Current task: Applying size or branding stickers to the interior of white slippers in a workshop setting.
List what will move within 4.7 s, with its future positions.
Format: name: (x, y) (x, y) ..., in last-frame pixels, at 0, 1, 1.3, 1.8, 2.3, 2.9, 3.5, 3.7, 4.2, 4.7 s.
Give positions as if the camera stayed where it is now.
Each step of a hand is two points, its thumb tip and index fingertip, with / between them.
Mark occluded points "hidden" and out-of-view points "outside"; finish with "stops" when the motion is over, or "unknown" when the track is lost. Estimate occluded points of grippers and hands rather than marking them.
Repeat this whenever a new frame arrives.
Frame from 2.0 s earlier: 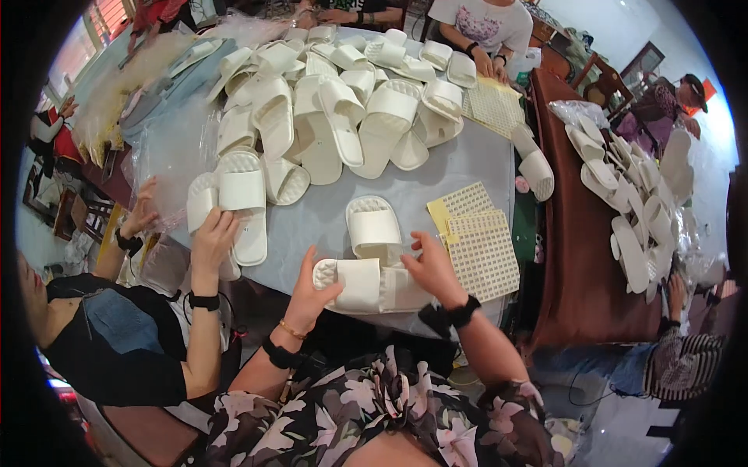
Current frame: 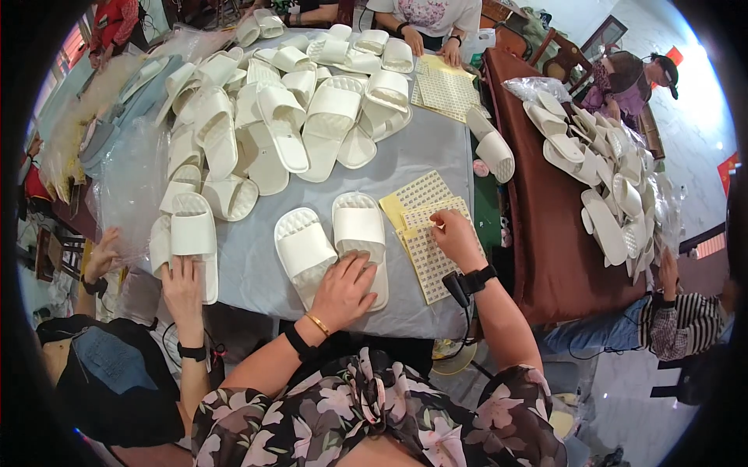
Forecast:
white slipper: (309, 259) (307, 257) (306, 255) (310, 257) (311, 260) (319, 259) (327, 253) (327, 256) (306, 256) (312, 259)
white slipper: (360, 245) (361, 246) (359, 245) (363, 246) (364, 243) (369, 238) (373, 230) (372, 232) (358, 240) (365, 243)
left hand: (372, 295)/(373, 266) (372, 298)/(372, 269) (371, 296)/(370, 267) (374, 298)/(374, 268) (374, 297)/(371, 268) (381, 294)/(376, 264) (385, 289)/(381, 259) (387, 291)/(382, 261) (371, 294)/(369, 255) (369, 290)/(364, 248)
right hand: (434, 228)/(434, 220) (460, 208)/(462, 195) (444, 205)/(441, 194) (407, 207)/(407, 202) (409, 201)/(410, 199) (416, 201)/(415, 197) (421, 201)/(423, 196) (422, 196)/(425, 194) (399, 237)/(401, 235) (376, 272)/(379, 271)

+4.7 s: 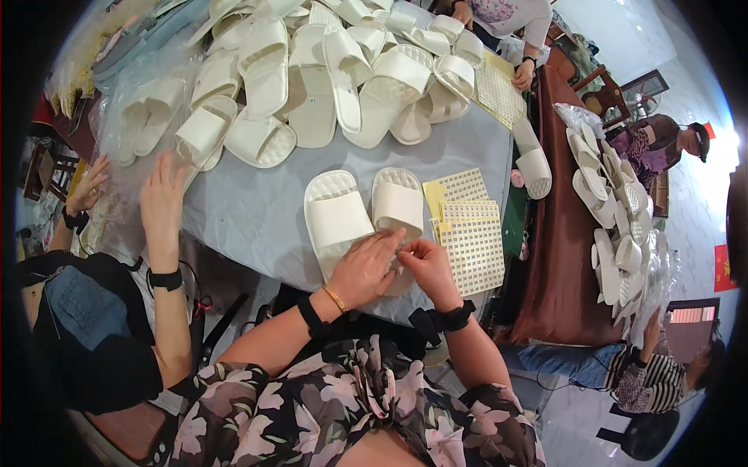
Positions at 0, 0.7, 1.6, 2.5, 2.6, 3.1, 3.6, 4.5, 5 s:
white slipper: (339, 226) (340, 224) (334, 225) (321, 134) (332, 17) hidden hidden hidden (314, 34)
white slipper: (397, 222) (398, 220) (392, 226) (397, 153) (395, 48) hidden hidden hidden (373, 55)
left hand: (392, 272)/(400, 229) (392, 272)/(403, 230) (371, 264)/(368, 248) (411, 196)/(376, 153) (414, 83)/(384, 46) (351, 239)/(350, 207) (373, 263)/(365, 236) (383, 262)/(376, 233) (375, 266)/(368, 234)
right hand: (399, 254)/(401, 253) (398, 250)/(403, 250) (416, 258)/(418, 260) (416, 261)/(416, 264) (413, 262)/(413, 262) (522, 261)/(518, 260) (557, 179)/(559, 167) (594, 174)/(599, 160) (653, 256)/(650, 252)

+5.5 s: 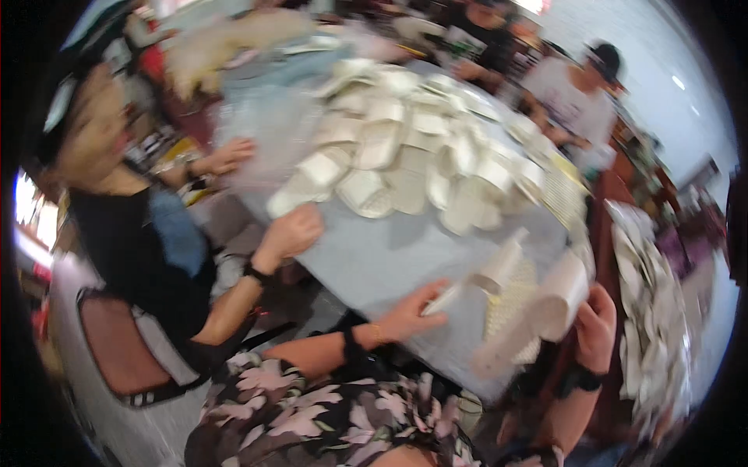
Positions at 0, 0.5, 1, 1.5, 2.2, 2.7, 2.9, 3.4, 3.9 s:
white slipper: (479, 274) (411, 272) (411, 281) (415, 272) (420, 274) (417, 278) stops
white slipper: (538, 315) (465, 298) (452, 294) (452, 288) (463, 288) stops
left hand: (444, 318)/(444, 285) (392, 294)/(399, 293) (389, 326)/(380, 313) (426, 317)/(435, 291) (433, 327)/(451, 305) (444, 338)/(456, 313) stops
right hand: (578, 304)/(577, 297) (501, 286)/(502, 282) (472, 278)/(474, 268) (467, 294)/(482, 280) (456, 337)/(461, 328) (459, 342)/(463, 338) (460, 343)/(463, 338) (461, 344)/(465, 339) (465, 336)/(469, 337)

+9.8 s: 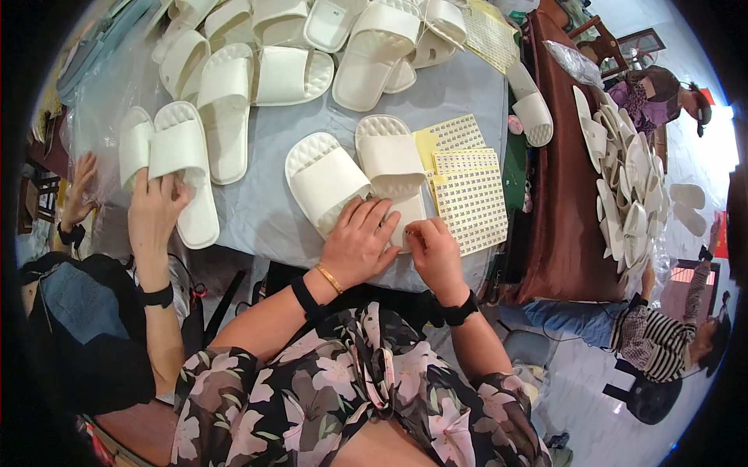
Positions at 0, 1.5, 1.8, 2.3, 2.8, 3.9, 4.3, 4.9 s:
left hand: (396, 248)/(396, 215) (383, 242)/(391, 210) (382, 242)/(387, 209) (388, 243)/(391, 210) unknown
right hand: (413, 236)/(412, 230) (485, 312)/(483, 310) (518, 317)/(516, 315) (479, 210)/(480, 200) (449, 183)/(450, 176) stops

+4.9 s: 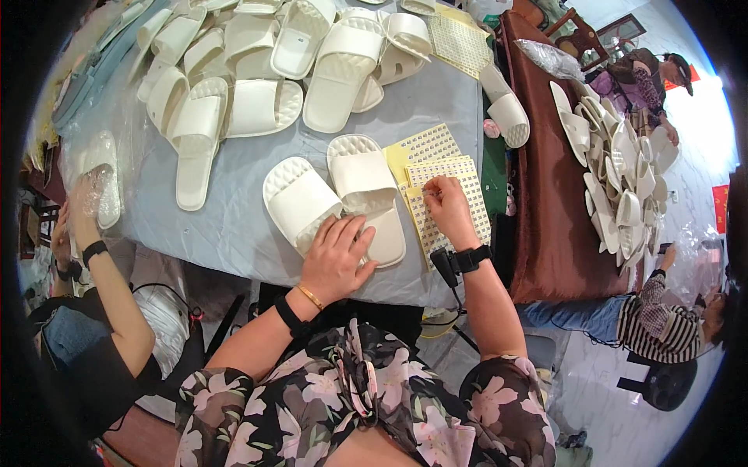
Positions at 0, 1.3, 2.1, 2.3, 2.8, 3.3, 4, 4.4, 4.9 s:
white slipper: (306, 210) (308, 210) (308, 210) (309, 210) (309, 209) (309, 225) stops
right hand: (428, 198)/(431, 189) (388, 230)/(387, 219) (386, 225)/(387, 215) (384, 215)/(393, 209) (388, 208)/(395, 206) (380, 246)/(378, 235) (347, 273)/(344, 266) stops

